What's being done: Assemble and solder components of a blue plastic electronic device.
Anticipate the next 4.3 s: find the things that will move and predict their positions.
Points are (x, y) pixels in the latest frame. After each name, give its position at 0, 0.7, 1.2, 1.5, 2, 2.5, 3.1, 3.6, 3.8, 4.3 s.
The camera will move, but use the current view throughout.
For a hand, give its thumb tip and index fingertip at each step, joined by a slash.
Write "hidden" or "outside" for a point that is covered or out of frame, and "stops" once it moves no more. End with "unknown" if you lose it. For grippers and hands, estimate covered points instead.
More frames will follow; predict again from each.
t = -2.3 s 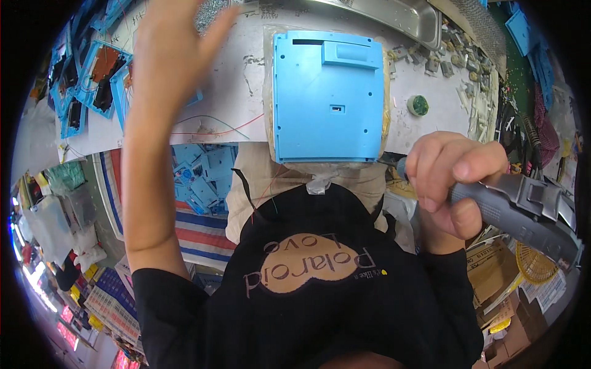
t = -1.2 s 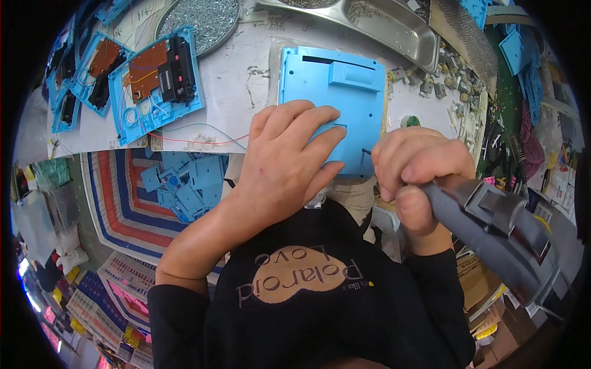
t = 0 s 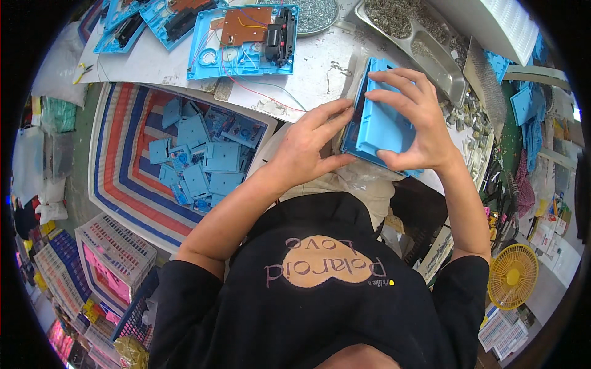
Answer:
blue plastic back cover: (385, 118) (463, 186) (444, 175) (436, 182) stops
blue device housing with circuit board and speaker: (356, 125) (386, 118) (370, 100) (227, 12) (85, 29) (86, 32) (115, 42) (126, 65) (138, 55) (133, 67)
small white plastic piece: hidden (413, 137) (410, 125) outside hidden hidden outside (389, 76) hidden hidden
small gray motor with white bracket: hidden (413, 119) (410, 102) outside hidden hidden (113, 15) (126, 19) (134, 21) (137, 25)
left hand: (349, 160)/(351, 111) (346, 134)/(329, 131) (317, 111)/(300, 117) (175, 63)/(163, 59) (86, 44)/(77, 53) (82, 53)/(76, 61) (104, 81)/(97, 83) (108, 104)/(103, 103) (127, 99)/(115, 103) (133, 122)/(115, 128)
right hand: (384, 152)/(373, 98) (455, 208)/(473, 165) (444, 169)/(460, 149) (353, 79)/(351, 9) (107, 41)/(95, 10) unknown

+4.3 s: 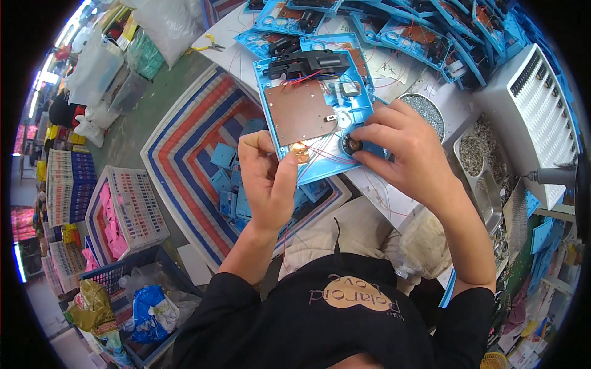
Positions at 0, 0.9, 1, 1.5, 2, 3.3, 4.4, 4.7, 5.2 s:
blue device housing with circuit board and speaker: (316, 113) (339, 134) (343, 138) (370, 168) (360, 166) (318, 145) (350, 175) (358, 181) (364, 183)
small gray motor with white bracket: (348, 89) (384, 115) (388, 119) (419, 163) (406, 157) (346, 130) (400, 170) (406, 175) (409, 176)
left hand: (291, 154)/(273, 147) (301, 184)/(284, 169) (304, 186)/(287, 171) (338, 213)/(322, 199) (328, 212)/(310, 201) (305, 170)/(295, 142) (333, 224)/(321, 168) (341, 229)/(331, 171) (350, 224)/(344, 174)
right hand: (364, 155)/(362, 140) (411, 189)/(421, 164) (414, 192)/(425, 166) (406, 220)/(417, 204) (396, 210)/(423, 177) (350, 165)/(363, 116) (420, 272)/(438, 244) (417, 270)/(431, 248) (415, 271)/(427, 253)

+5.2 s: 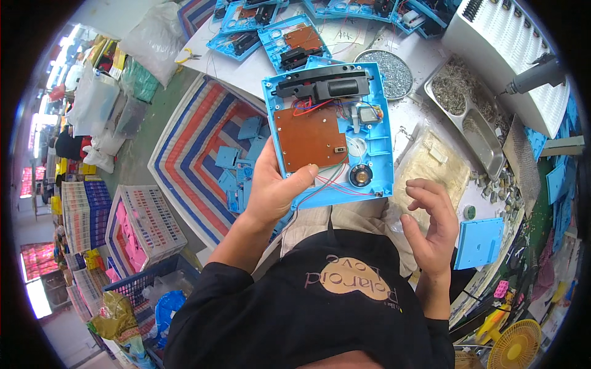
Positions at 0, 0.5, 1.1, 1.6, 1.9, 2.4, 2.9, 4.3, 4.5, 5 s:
blue device housing with circuit board and speaker: (329, 134) (398, 169) (421, 168) (428, 176) stops
black soldering iron: hidden hidden hidden (519, 313) (503, 280) (474, 241) (474, 238) (493, 234) (490, 233) (489, 229)
small gray motor with white bracket: (366, 113) (421, 165) (434, 170) (456, 181) stops
left hand: (312, 168)/(303, 126) (384, 177)/(381, 156) (398, 158)/(397, 140) (414, 170)/(426, 155) (432, 185)/(446, 186) (428, 196)/(438, 193) (430, 195)/(437, 192) (442, 190)/(450, 185) (454, 174)/(466, 176) (443, 173)/(453, 172)
right hand: (403, 217)/(410, 191) (487, 265)/(496, 256) (520, 279)/(521, 280) (521, 320)/(524, 315) (504, 287)/(511, 276) (464, 241)/(471, 230) (463, 237)/(470, 226) (490, 237)/(497, 228) (483, 230)/(492, 222) (481, 225)/(490, 217)

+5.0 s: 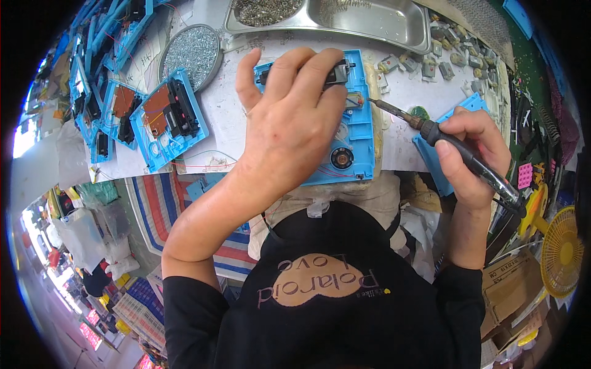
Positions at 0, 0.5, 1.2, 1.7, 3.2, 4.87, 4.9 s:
black soldering iron: (452, 146) (448, 140) (441, 138) (448, 138) (468, 127) (513, 198) (512, 196)
small gray motor with white bracket: (353, 101) (353, 101) (353, 101) (353, 101) (353, 101) (485, 175) (484, 173)
left hand: (329, 105)/(339, 94) (334, 106)/(340, 94) (330, 102)/(334, 97) (332, 109)/(330, 104) (286, 148)/(290, 130) (278, 153)/(255, 168) (278, 151)/(254, 167)
right hand: (436, 146)/(445, 125) (432, 141)/(440, 121) (427, 138)/(435, 119) (434, 133)/(441, 117) (465, 137)/(465, 96) (482, 183)/(523, 172) (481, 182)/(523, 171)

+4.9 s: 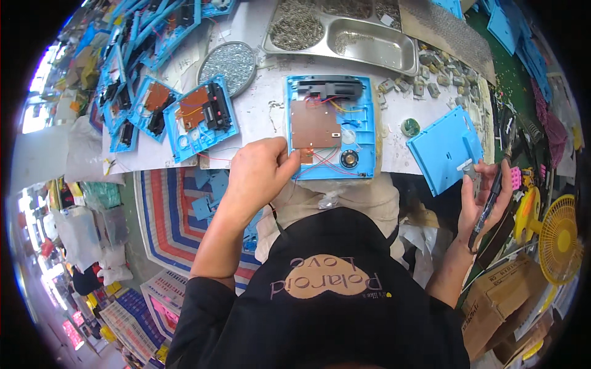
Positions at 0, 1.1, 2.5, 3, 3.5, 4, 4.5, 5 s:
blue device housing with circuit board and speaker: (331, 127) (177, 166) (107, 214) (97, 147) (103, 110) (105, 94) (93, 94) (88, 88)
black soldering iron: (496, 184) (376, 140) (405, 150) (409, 139) stops
small gray motor with white bracket: (469, 170) (357, 142) (374, 132) (378, 126) (383, 124) (383, 122) (387, 126) (387, 128)
left hand: (295, 153)/(274, 165) (172, 208)/(170, 228) (127, 241)/(111, 233) (114, 157)/(107, 157) (105, 123)/(101, 120) (103, 94)/(107, 102) (94, 91)/(89, 118) (86, 87)/(81, 116)
right hand: (468, 178)/(502, 160) (364, 146)/(354, 115) (382, 140)/(382, 97) (385, 133)/(389, 94) (388, 129)/(395, 95) (385, 129)/(397, 93) (387, 131)/(401, 97) (401, 132)/(408, 101)

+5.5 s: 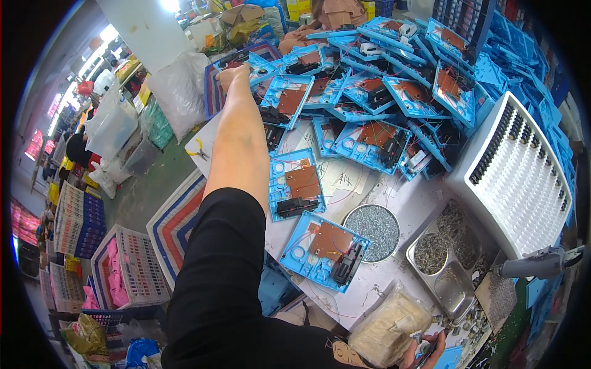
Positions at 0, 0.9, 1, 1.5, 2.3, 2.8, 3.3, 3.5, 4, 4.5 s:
blue plastic back cover: (450, 358) (450, 358) (450, 358) (450, 358) (450, 358) (450, 358) (450, 358) (450, 358) (450, 358) (431, 361)
blue device housing with circuit board and speaker: (248, 67) (246, 69) (247, 70) (240, 73) (253, 67) (239, 42) hidden hidden hidden hidden
black soldering iron: (428, 352) (425, 353) (425, 353) (425, 353) (426, 353) (423, 352) (424, 351) (423, 353) outside outside
small gray motor with white bracket: (416, 337) (416, 337) (416, 337) (416, 337) (417, 337) (413, 335) (409, 343) (407, 345) outside outside
left hand: (250, 67)/(222, 78) (244, 64)/(218, 78) (244, 66)/(218, 80) (238, 68)/(213, 83) (248, 65)/(225, 77) (240, 53)/(225, 50) unknown
right hand: (415, 346)/(441, 333) (424, 344)/(440, 332) (425, 344)/(439, 332) (429, 344)/(435, 332) (426, 344)/(439, 332) (409, 342)/(435, 332) (403, 348)/(432, 339) (401, 350)/(430, 343) outside outside

